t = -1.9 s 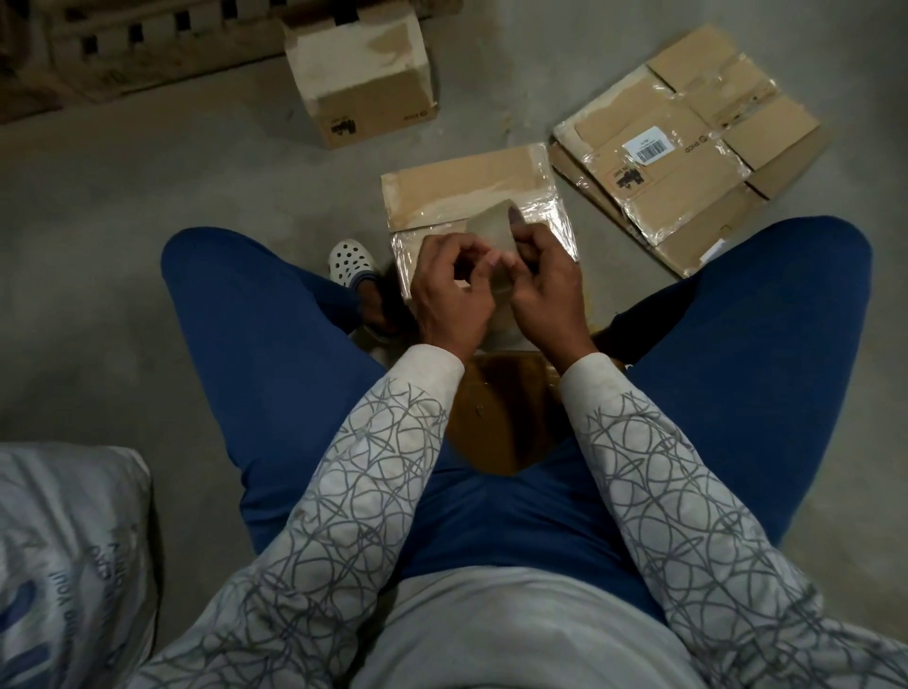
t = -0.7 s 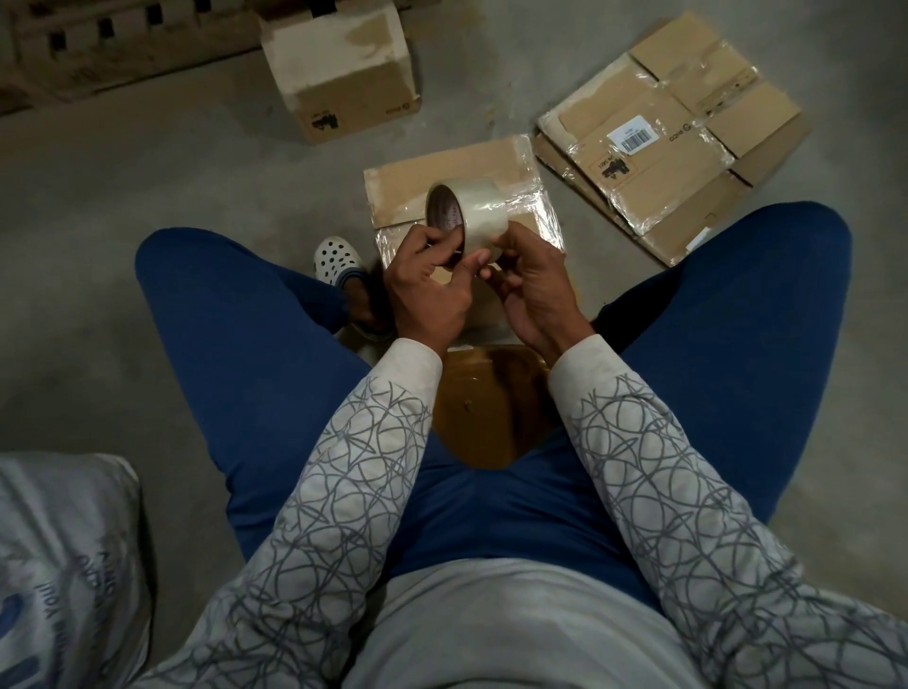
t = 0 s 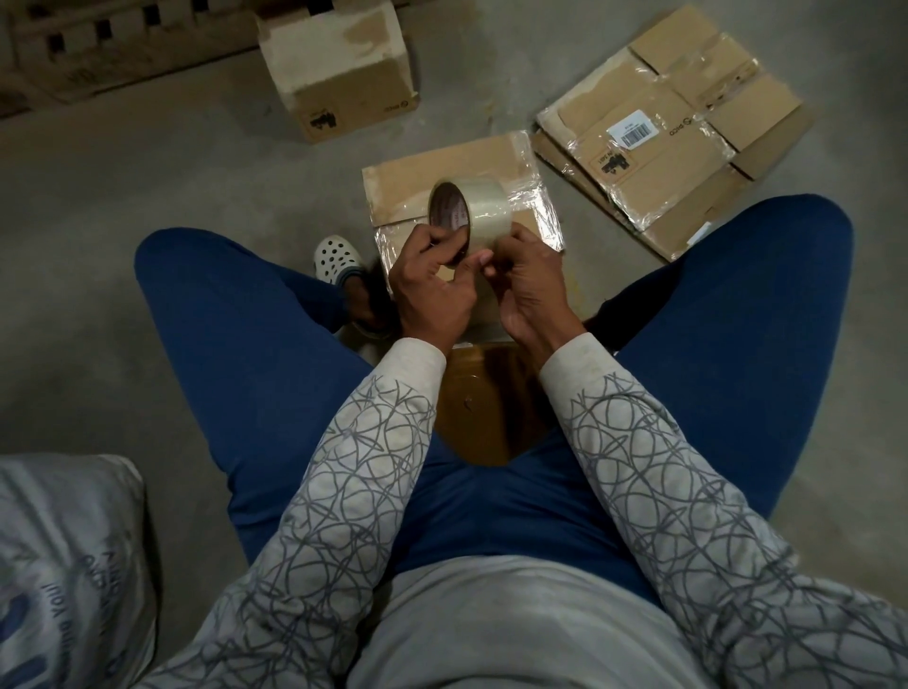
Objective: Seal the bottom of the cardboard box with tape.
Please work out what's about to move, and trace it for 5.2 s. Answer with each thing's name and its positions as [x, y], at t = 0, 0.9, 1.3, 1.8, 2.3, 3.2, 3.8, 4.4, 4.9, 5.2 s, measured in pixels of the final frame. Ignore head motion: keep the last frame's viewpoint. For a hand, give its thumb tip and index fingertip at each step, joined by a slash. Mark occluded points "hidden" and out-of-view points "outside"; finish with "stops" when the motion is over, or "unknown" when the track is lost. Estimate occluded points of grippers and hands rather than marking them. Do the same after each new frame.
roll of clear packing tape: [470, 213] [468, 219] [466, 218] [453, 235] [451, 248] [448, 266] [451, 249] [456, 252] [454, 251] [457, 259]
left hand: [478, 250]/[459, 233] [474, 250]/[457, 236] [473, 251]/[457, 237] [458, 244]/[450, 235] [454, 253]/[446, 240] [450, 263]/[439, 251] [445, 250]/[434, 238] [459, 256]/[449, 244] [457, 252]/[443, 242] [460, 258]/[450, 252]
right hand: [485, 257]/[484, 241] [490, 245]/[502, 243] [490, 247]/[491, 241] [491, 243]/[488, 229] [477, 257]/[480, 250] [472, 271]/[477, 267] [472, 267]/[475, 248] [494, 262]/[486, 253] [490, 257]/[486, 245] [488, 259]/[484, 256]

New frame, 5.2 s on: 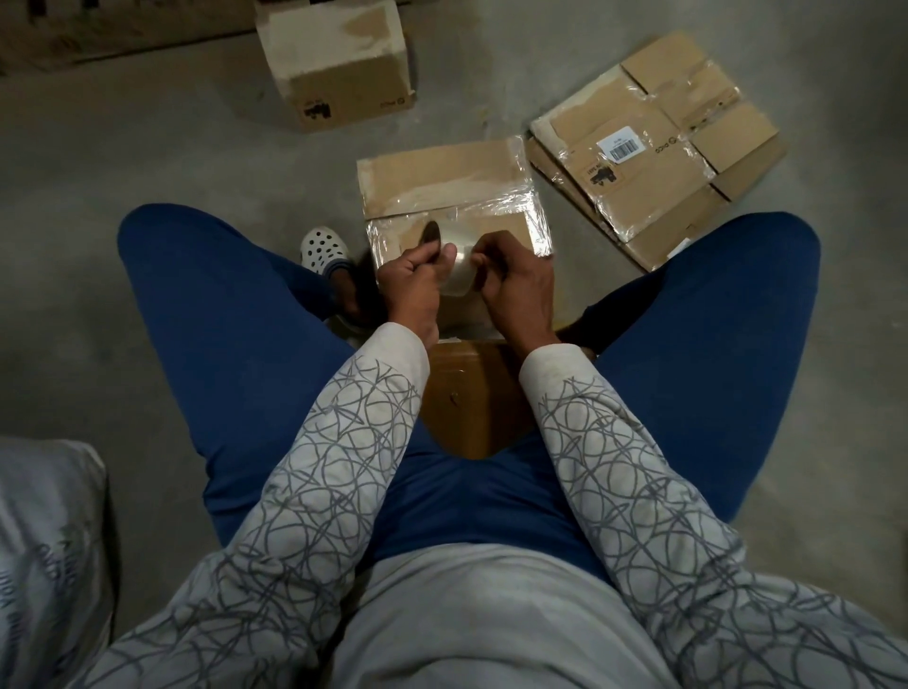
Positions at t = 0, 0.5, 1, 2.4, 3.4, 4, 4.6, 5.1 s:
roll of clear packing tape: [451, 254] [449, 246] [453, 253] [480, 218] [494, 213] [490, 205] [483, 200] [480, 210]
left hand: [454, 253]/[444, 247] [456, 251]/[444, 244] [459, 257]/[447, 246] [482, 245]/[472, 229] [492, 237]/[481, 226] [456, 233]/[456, 239] [450, 241]/[444, 238] [457, 241]/[458, 250]
right hand: [482, 256]/[478, 252] [483, 248]/[483, 245] [486, 253]/[484, 251] [492, 246]/[497, 237] [489, 240]/[488, 227] [474, 242]/[476, 230] [458, 247]/[470, 229] [459, 246]/[474, 243]

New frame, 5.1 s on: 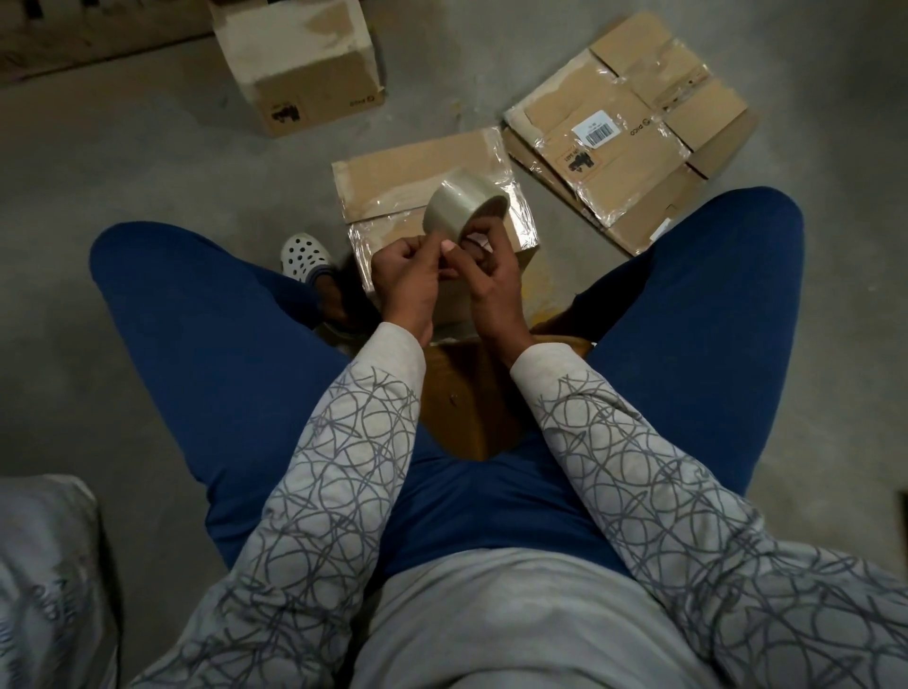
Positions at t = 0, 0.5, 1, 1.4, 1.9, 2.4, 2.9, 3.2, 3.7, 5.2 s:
roll of clear packing tape: [465, 207] [478, 211] [467, 223] [449, 222] [451, 197] [460, 192] [462, 190] [447, 187] [433, 199] [441, 206]
left hand: [444, 241]/[446, 250] [459, 244]/[461, 246] [444, 222]/[457, 223] [429, 222]/[440, 217] [427, 227]/[435, 217] [450, 231]/[452, 226] [452, 230]/[453, 220] [440, 227]/[440, 224] [447, 219]/[433, 203] [453, 238]/[434, 213]
right hand: [447, 246]/[462, 241] [479, 231]/[484, 221] [491, 217]/[483, 217] [486, 238]/[479, 213] [474, 244]/[470, 219] [487, 222]/[484, 201] [486, 227]/[486, 205] [486, 230]/[489, 196] [475, 222]/[479, 200] [477, 235]/[475, 225]

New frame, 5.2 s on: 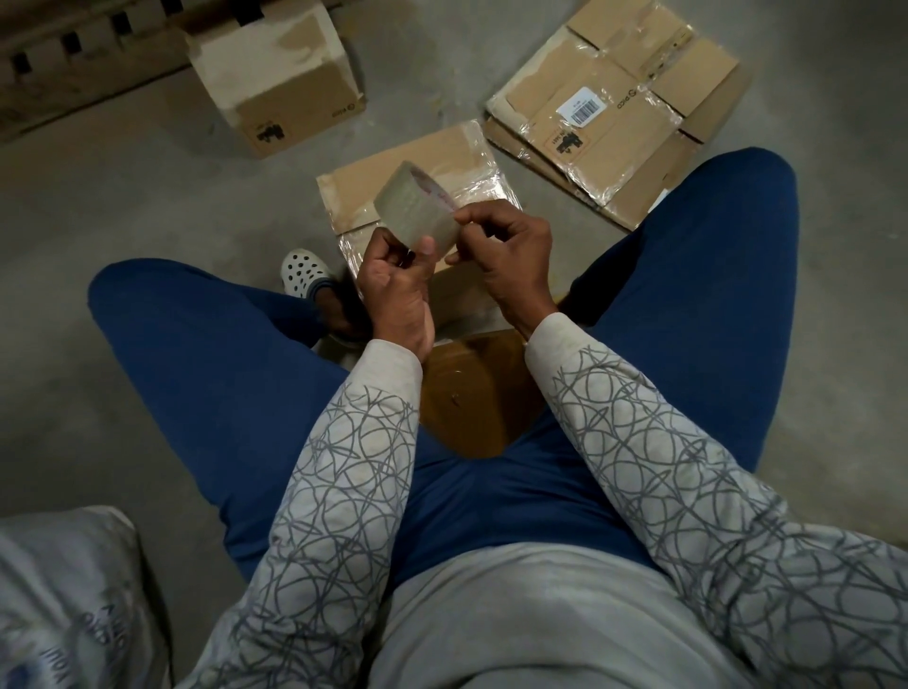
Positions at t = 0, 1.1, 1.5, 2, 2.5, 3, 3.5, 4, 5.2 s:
roll of clear packing tape: [418, 209] [414, 209] [409, 207] [408, 209] [411, 211] [410, 209] [414, 208] [413, 209] [447, 232]
left hand: [433, 240]/[412, 217] [426, 235]/[409, 214] [424, 236]/[408, 216] [423, 235]/[407, 214] [425, 233]/[412, 217] [422, 231]/[411, 223] [430, 234]/[417, 236] [429, 234]/[410, 249] [431, 240]/[440, 237]
right hand: [459, 234]/[456, 223] [449, 237]/[455, 217] [446, 237]/[450, 217] [444, 232]/[445, 209] [452, 228]/[452, 209] [461, 222]/[453, 211] [452, 231]/[449, 224] [451, 238]/[448, 230] [450, 240]/[450, 250]

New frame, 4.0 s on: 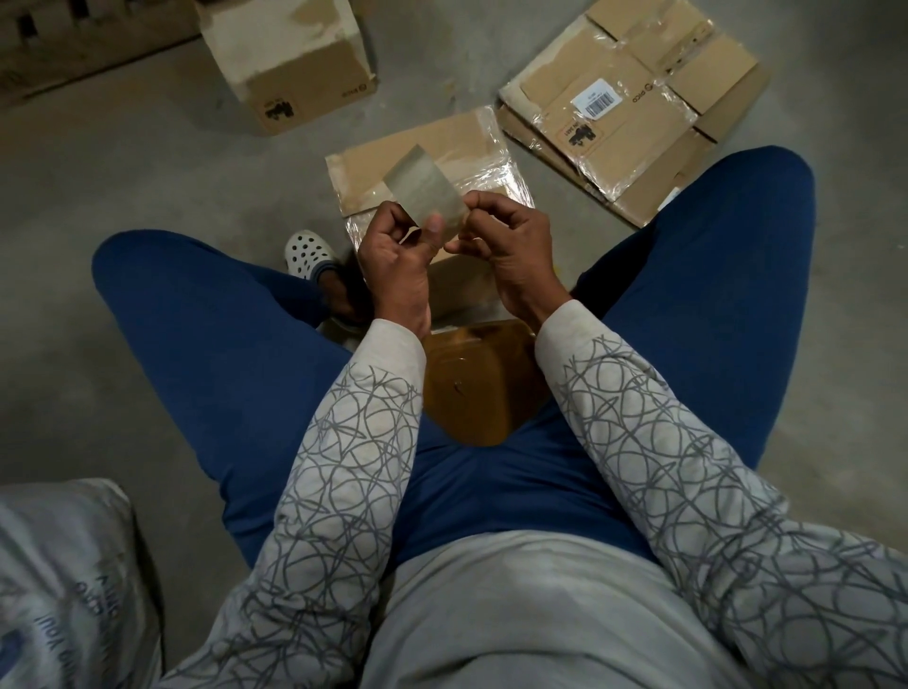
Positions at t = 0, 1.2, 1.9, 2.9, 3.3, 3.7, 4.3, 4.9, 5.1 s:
roll of clear packing tape: [426, 192] [459, 217] [457, 216] [460, 213] [456, 213] [453, 211] [471, 182] [470, 187] [466, 190]
left hand: [442, 218]/[422, 233] [443, 225]/[451, 222] [439, 221]/[452, 219] [436, 216]/[456, 223] [435, 212]/[451, 222] [433, 216]/[444, 210] [441, 217]/[432, 212] stops
right hand: [462, 223]/[460, 215] [462, 226]/[461, 235] [470, 218]/[469, 234] [476, 213]/[473, 227] [465, 216]/[464, 233] [465, 215]/[462, 229] [452, 223]/[453, 227] stops

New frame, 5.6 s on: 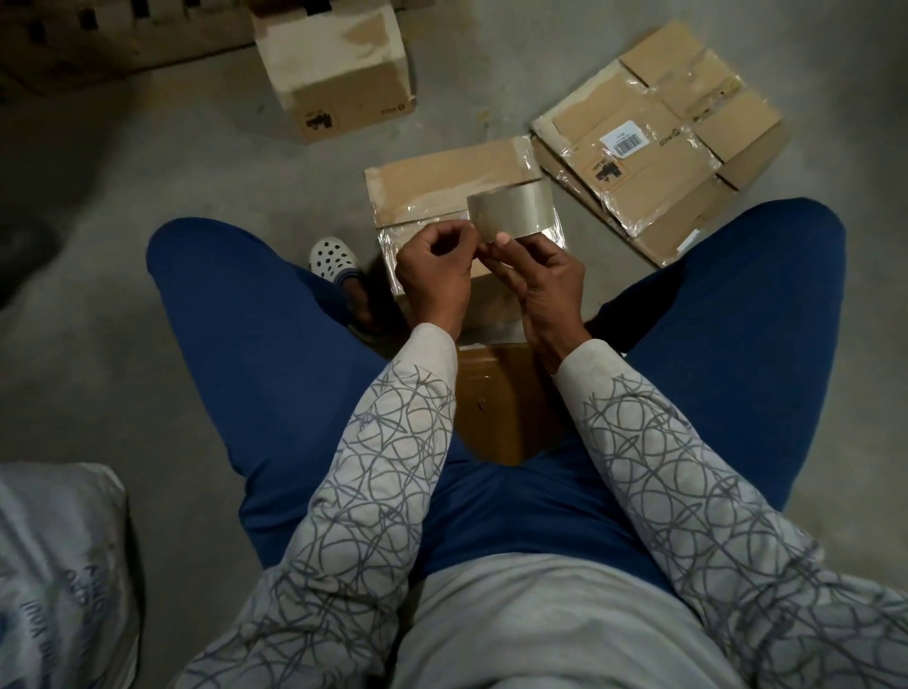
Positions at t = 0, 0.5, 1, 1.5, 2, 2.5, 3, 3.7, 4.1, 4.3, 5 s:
roll of clear packing tape: [511, 212] [511, 209] [509, 214] [509, 210] [528, 207] [518, 206] [518, 213] [531, 207] [531, 202] [533, 194] [517, 194]
left hand: [472, 235]/[471, 227] [472, 225]/[466, 222] [466, 227]/[472, 233] [467, 234]/[471, 235] [469, 219]/[468, 223] [480, 234]/[473, 227] [488, 232]/[487, 230] [499, 241]/[492, 241] [500, 239]/[492, 238] [499, 226]/[495, 229] [512, 234]/[505, 198]
right hand: [498, 246]/[495, 249] [493, 248]/[492, 251] [488, 255]/[490, 259] [512, 240]/[506, 240] [525, 234]/[522, 231] [499, 244]/[498, 250] [505, 245]/[504, 249] [516, 235]/[517, 241] [514, 231]/[516, 232] [525, 221]/[523, 223] [528, 218]/[543, 184]

